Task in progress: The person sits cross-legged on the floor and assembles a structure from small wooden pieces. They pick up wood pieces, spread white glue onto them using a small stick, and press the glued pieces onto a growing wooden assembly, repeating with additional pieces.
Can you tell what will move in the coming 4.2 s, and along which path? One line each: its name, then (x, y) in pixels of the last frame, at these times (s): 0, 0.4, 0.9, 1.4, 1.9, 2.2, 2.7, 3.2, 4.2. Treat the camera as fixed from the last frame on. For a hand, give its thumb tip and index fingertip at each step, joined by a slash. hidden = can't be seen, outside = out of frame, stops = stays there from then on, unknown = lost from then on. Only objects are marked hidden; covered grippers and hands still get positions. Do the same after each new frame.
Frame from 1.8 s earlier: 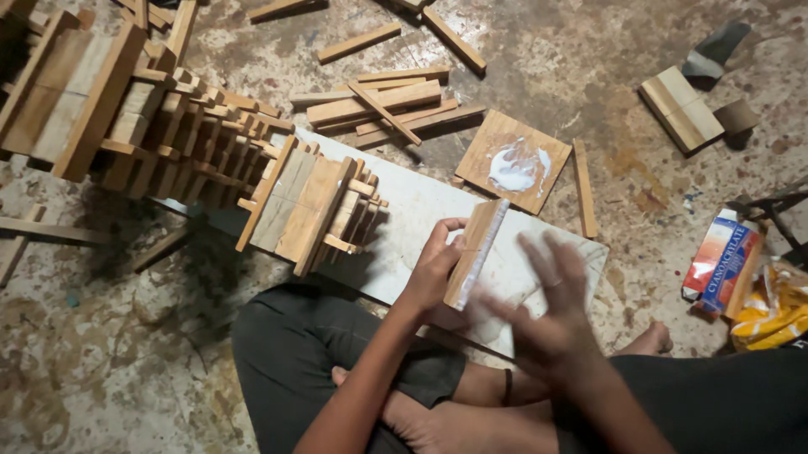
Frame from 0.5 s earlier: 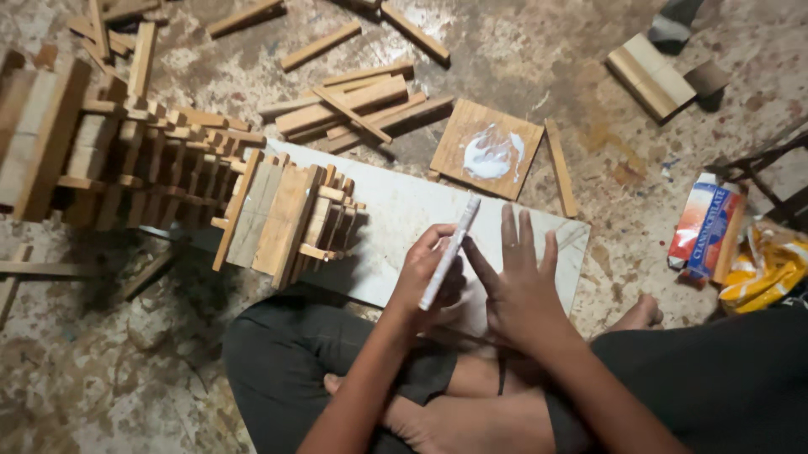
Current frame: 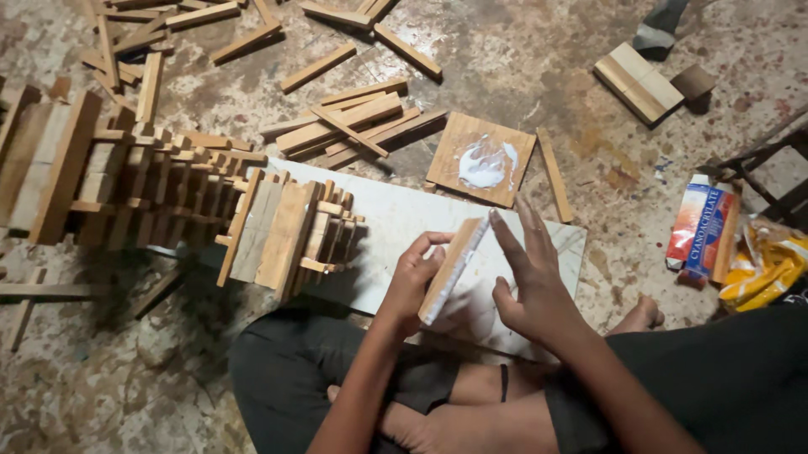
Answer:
flat rectangular wooden plank: (454, 267) (433, 253) (436, 261) (457, 268) (438, 256) (456, 269) (452, 265) (487, 267) (421, 215)
left hand: (440, 247)/(456, 241) (428, 244)/(439, 234) (442, 256)/(454, 247) (446, 251)/(459, 239) (433, 244)/(446, 234) (446, 254)/(457, 245) (426, 243)/(430, 224) (464, 275)/(452, 246) (409, 235)/(396, 236)
right hand: (502, 284)/(491, 219) (476, 337)/(421, 299) (501, 287)/(463, 239) (494, 275)/(492, 207) (460, 338)/(412, 307) (490, 303)/(456, 257) (500, 253)/(515, 193) (521, 257)/(542, 172) (498, 185)/(527, 135)

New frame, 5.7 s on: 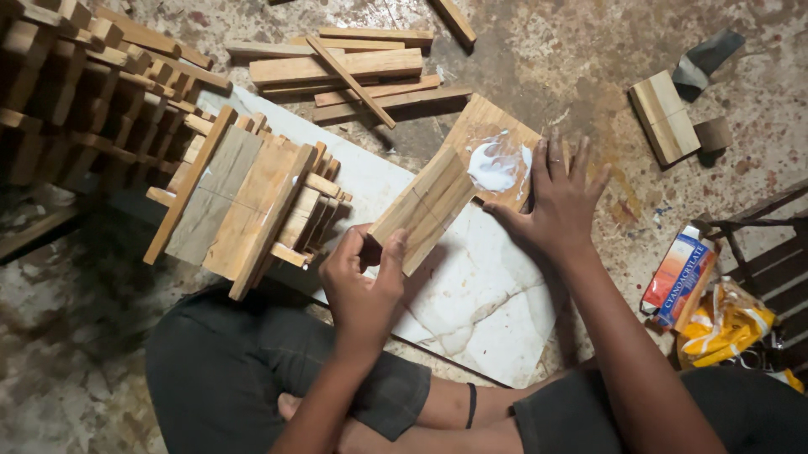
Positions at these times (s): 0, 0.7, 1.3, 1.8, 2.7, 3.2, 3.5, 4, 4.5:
left hand: (400, 233)/(392, 233) (399, 234)/(389, 239) (400, 233)/(386, 237) (398, 232)/(384, 237) (407, 234)/(391, 231) (415, 249)/(400, 236) (402, 240)/(385, 227) (405, 245)/(390, 225) (402, 247)/(385, 233)
right hand: (485, 207)/(545, 140) (488, 207)/(541, 143) (487, 206)/(539, 144) (490, 207)/(535, 146) (483, 226)/(515, 130) (423, 259)/(451, 161) (443, 231)/(466, 154) (426, 254)/(447, 168) (423, 264)/(442, 181)

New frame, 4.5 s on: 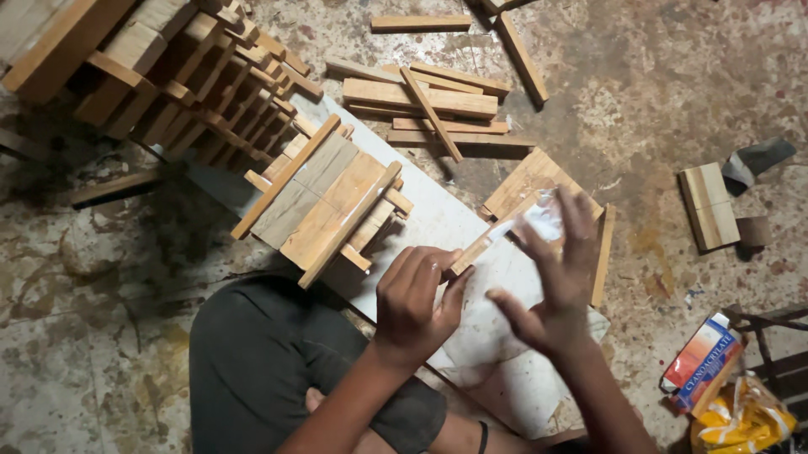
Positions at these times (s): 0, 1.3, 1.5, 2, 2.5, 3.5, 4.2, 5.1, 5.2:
left hand: (461, 274)/(453, 258) (455, 270)/(448, 254) (457, 273)/(450, 254) (444, 277)/(453, 251) (462, 285)/(464, 260) (454, 262)/(430, 264) (462, 269)/(443, 270) (448, 268)/(426, 267) (450, 268)/(428, 264)
right hand: (479, 294)/(513, 222) (462, 317)/(476, 253) (484, 302)/(499, 242) (487, 311)/(496, 248) (541, 282)/(487, 249) (507, 260)/(513, 201) (498, 313)/(467, 243) (543, 241)/(513, 203) (548, 241)/(536, 198)

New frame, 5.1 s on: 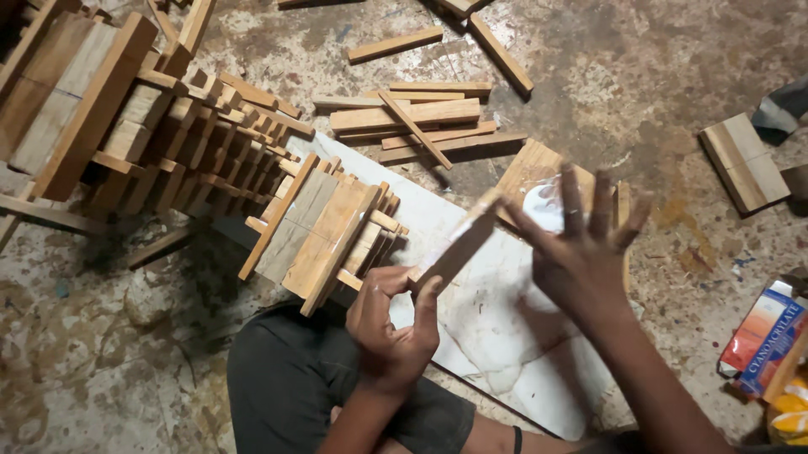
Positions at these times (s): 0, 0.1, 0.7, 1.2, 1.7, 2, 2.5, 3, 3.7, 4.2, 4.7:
flat rectangular wooden plank: (457, 245) (461, 247) (468, 252) (475, 259) (475, 248) (473, 254) (476, 257) (479, 256) (477, 250) (554, 292) (550, 271)
left hand: (436, 279)/(412, 281) (437, 279)/(413, 279) (443, 286)/(417, 286) (452, 293)/(426, 291) (446, 285)/(420, 282) (441, 290)/(423, 283) (447, 290)/(426, 289) (446, 291)/(428, 288) (444, 278)/(420, 273) (487, 289)/(486, 274) (501, 300)/(497, 292)
right hand: (546, 234)/(504, 201) (550, 233)/(524, 193) (498, 300)/(467, 232) (501, 289)/(471, 231) (547, 252)/(519, 209) (509, 273)/(478, 239) (515, 278)/(487, 239) (525, 269)/(503, 230) (561, 239)/(583, 178) (617, 303)/(665, 242) (507, 348)/(539, 290)

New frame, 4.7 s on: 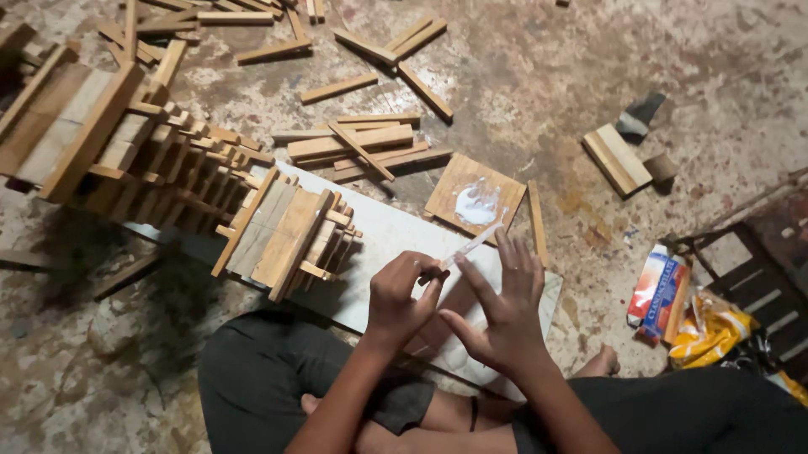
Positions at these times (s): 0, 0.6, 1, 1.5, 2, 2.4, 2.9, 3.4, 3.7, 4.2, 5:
flat rectangular wooden plank: (472, 245) (475, 250) (476, 252) (481, 252) (479, 254) (482, 260) (483, 256) (478, 259) (469, 247) stops
right hand: (447, 314)/(463, 257) (479, 288)/(516, 232) (455, 319)/(476, 261) (441, 331)/(458, 269) (443, 324)/(456, 267) (477, 291)/(502, 238) (455, 307)/(474, 251) (429, 339)/(440, 277) (445, 337)/(453, 282) (430, 339)/(446, 272) (470, 328)/(475, 262)

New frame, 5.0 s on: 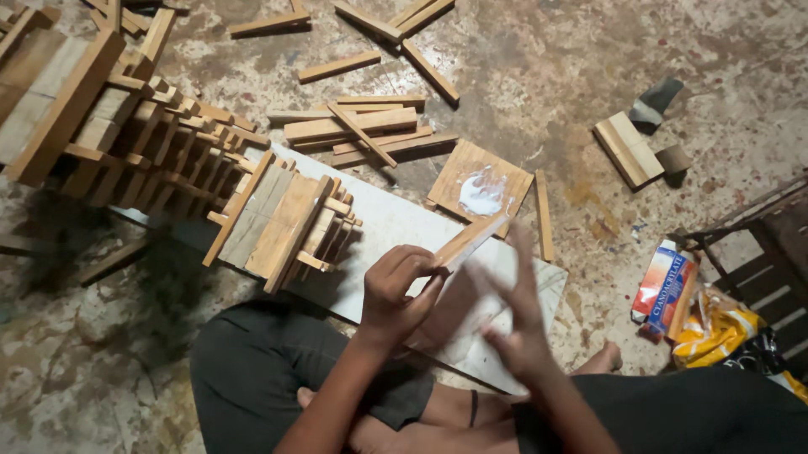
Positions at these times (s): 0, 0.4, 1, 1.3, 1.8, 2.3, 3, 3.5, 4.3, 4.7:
flat rectangular wooden plank: (471, 242) (476, 250) (478, 243) (477, 256) (476, 252) (464, 246) (480, 259) (458, 248) (492, 265) (512, 251)
left hand: (438, 276)/(431, 270) (447, 275)/(438, 270) (443, 273)/(434, 264) (439, 274)/(428, 261) (441, 269)/(424, 259) (439, 264)/(421, 258) (433, 276)/(425, 264) (431, 266)/(415, 258) (450, 274)/(438, 266) (436, 264)/(436, 260)
right hand: (476, 325)/(483, 256) (516, 258)/(535, 212) (490, 276)/(516, 219) (487, 287)/(505, 221) (517, 275)/(540, 209) (510, 277)/(529, 212) (478, 286)/(510, 224) (477, 283)/(523, 217) (521, 269)/(567, 199) (544, 259)/(588, 199)

